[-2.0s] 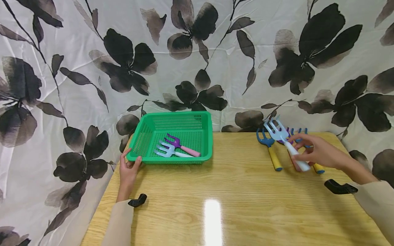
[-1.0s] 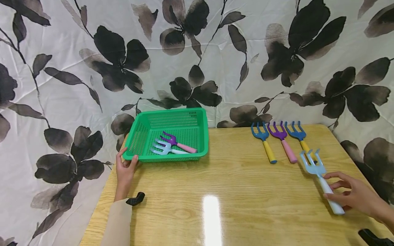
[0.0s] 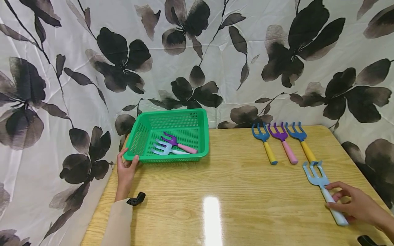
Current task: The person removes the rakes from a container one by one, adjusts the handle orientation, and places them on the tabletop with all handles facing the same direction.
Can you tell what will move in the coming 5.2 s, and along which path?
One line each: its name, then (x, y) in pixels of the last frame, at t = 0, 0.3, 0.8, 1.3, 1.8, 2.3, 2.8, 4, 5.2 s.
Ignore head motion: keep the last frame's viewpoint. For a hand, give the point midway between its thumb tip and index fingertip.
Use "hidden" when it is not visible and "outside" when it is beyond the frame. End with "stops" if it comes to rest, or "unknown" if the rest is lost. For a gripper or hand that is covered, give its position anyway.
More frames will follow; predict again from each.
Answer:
right hand: (331, 197) (329, 196) (329, 193) (314, 160) (284, 128) (256, 111) (228, 108) (179, 132) (186, 149)

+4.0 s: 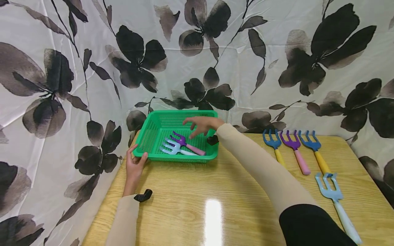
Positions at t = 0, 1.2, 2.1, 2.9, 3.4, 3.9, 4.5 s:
purple toy rake with pink handle: (188, 146) (188, 146) (190, 141) (195, 128) (217, 124) (252, 131) (292, 154)
right hand: (190, 132) (196, 149) (197, 143) (203, 131) (225, 129) (261, 137) (301, 161)

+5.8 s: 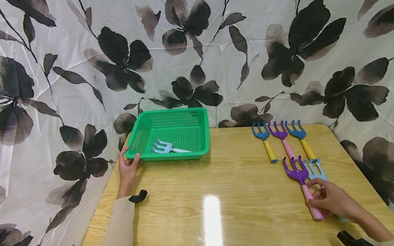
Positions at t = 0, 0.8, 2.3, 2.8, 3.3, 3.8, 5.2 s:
right hand: (312, 194) (311, 196) (264, 120) (238, 105) (209, 105) (186, 121) (182, 151)

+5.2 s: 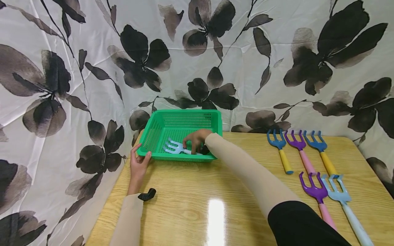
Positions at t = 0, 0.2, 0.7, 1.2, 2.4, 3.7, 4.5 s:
light blue toy rake: (185, 150) (185, 151) (185, 151) (185, 148) (209, 124) (270, 142) (296, 167)
right hand: (193, 153) (194, 153) (194, 153) (195, 150) (217, 128) (278, 148) (302, 175)

